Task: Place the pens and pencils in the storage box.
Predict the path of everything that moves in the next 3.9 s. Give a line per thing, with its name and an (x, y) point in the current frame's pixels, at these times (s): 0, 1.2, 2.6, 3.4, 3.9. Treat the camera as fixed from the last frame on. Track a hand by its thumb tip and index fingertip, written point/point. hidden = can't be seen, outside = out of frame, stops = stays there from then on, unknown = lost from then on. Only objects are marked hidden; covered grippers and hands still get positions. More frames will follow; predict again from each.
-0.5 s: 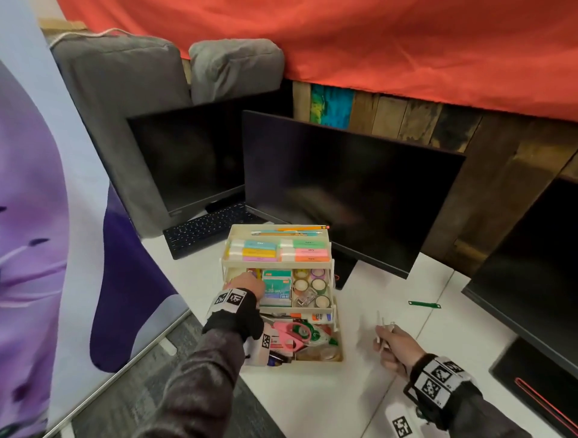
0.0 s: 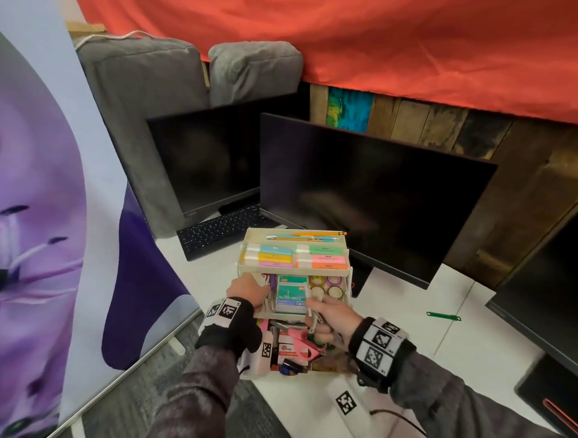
green paper fastener strip: (443, 316) (443, 316) (435, 313) (404, 338) (341, 304)
bunch of white fastener strips: (313, 316) (267, 288) stops
small silver metal tool: hidden hidden (273, 314) (289, 328) hidden
left hand: (269, 287)/(261, 296) (261, 286)/(263, 290) (272, 296)/(264, 289) (284, 345)/(298, 332) (290, 340)/(286, 340)
right hand: (305, 301)/(298, 302) (278, 283)/(275, 283) (441, 326)/(438, 316) (411, 349)/(415, 346) (344, 316)/(347, 313)

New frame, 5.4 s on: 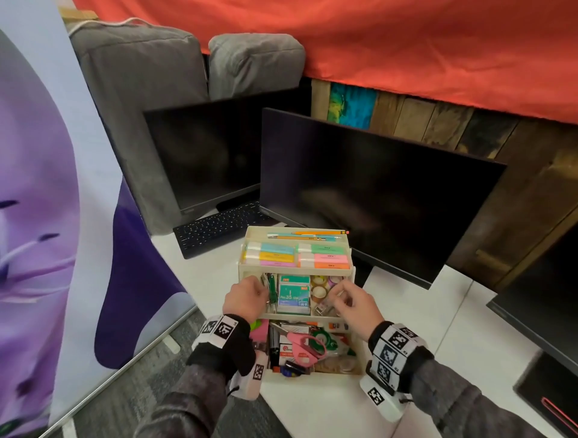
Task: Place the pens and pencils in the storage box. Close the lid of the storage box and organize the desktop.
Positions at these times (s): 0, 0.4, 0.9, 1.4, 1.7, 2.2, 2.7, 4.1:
cream tiered storage box with clear lid: (296, 298) (296, 298) (292, 303) (293, 310) (291, 321) (291, 327) (294, 354) (417, 350)
left hand: (267, 287)/(262, 292) (235, 263)/(233, 273) (242, 233)/(249, 251) (244, 243)/(252, 254) (233, 252)/(242, 261) (215, 260)/(226, 264) (218, 327)/(222, 331) (376, 330)/(357, 322)
right hand: (330, 295)/(330, 298) (354, 247)/(357, 236) (356, 247)/(352, 251) (354, 251)/(339, 272) (351, 255)/(341, 275) (369, 255)/(351, 271) (382, 325)/(364, 338) (415, 389)/(410, 405)

